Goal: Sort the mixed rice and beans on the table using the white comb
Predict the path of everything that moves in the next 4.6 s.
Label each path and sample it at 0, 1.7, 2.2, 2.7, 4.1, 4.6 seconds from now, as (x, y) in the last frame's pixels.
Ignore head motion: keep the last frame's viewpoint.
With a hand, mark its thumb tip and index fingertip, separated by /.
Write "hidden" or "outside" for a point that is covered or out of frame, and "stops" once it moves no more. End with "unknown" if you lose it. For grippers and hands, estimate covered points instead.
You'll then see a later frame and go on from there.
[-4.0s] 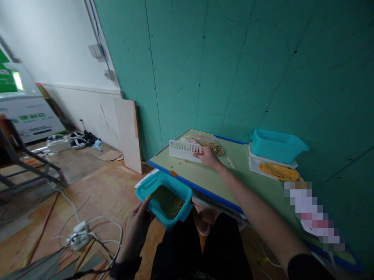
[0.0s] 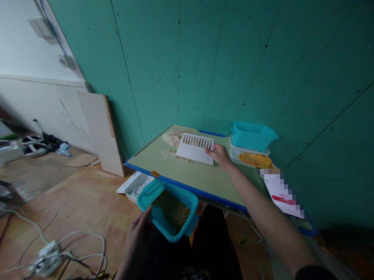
white slotted comb: (195, 149) (188, 152) (187, 153) (187, 154) (196, 154) (211, 168)
teal plastic container with beans: (168, 209) (172, 211) (173, 211) hidden (175, 213) (172, 208)
right hand: (204, 150)/(205, 149) (197, 154)/(199, 153) (197, 155)/(198, 154) (196, 156)/(197, 153) (205, 157)/(207, 155) (223, 172)/(222, 173)

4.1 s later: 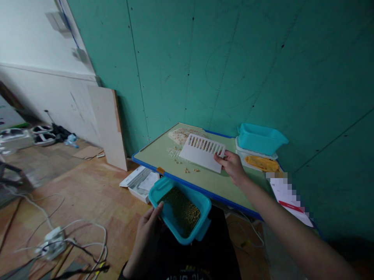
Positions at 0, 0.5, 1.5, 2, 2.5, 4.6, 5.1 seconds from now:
white slotted comb: (203, 152) (217, 168) (209, 168) (199, 169) (188, 158) (220, 155) (205, 154)
teal plastic container with beans: (180, 209) (177, 204) (179, 203) (170, 198) (162, 193) (166, 202) (167, 203)
left hand: (166, 202)/(167, 209) (163, 199)/(163, 209) (164, 196)/(164, 207) (155, 192)/(156, 201) (148, 187)/(147, 201) (155, 199)/(155, 208) unknown
right hand: (212, 156)/(213, 155) (230, 173)/(228, 173) (220, 176)/(219, 179) (211, 177)/(210, 180) (198, 164)/(198, 166) (227, 160)/(227, 164) (211, 159)/(212, 164)

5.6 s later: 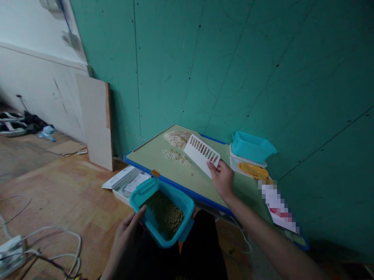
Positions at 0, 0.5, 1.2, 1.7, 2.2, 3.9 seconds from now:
white slotted comb: (202, 155) (198, 159) (197, 162) (199, 160) (195, 164) (217, 188)
teal plastic container with beans: (162, 211) (165, 213) (165, 213) (165, 213) (164, 212) (175, 218)
left hand: (147, 206)/(147, 217) (152, 209)/(146, 226) (150, 209)/(147, 222) (149, 209)/(146, 223) (150, 208)/(147, 222) (158, 209)/(159, 220)
right hand: (208, 162)/(208, 164) (205, 164)/(206, 165) (206, 168)/(205, 168) (208, 166)/(208, 166) (206, 170)/(205, 169) (229, 200)/(227, 199)

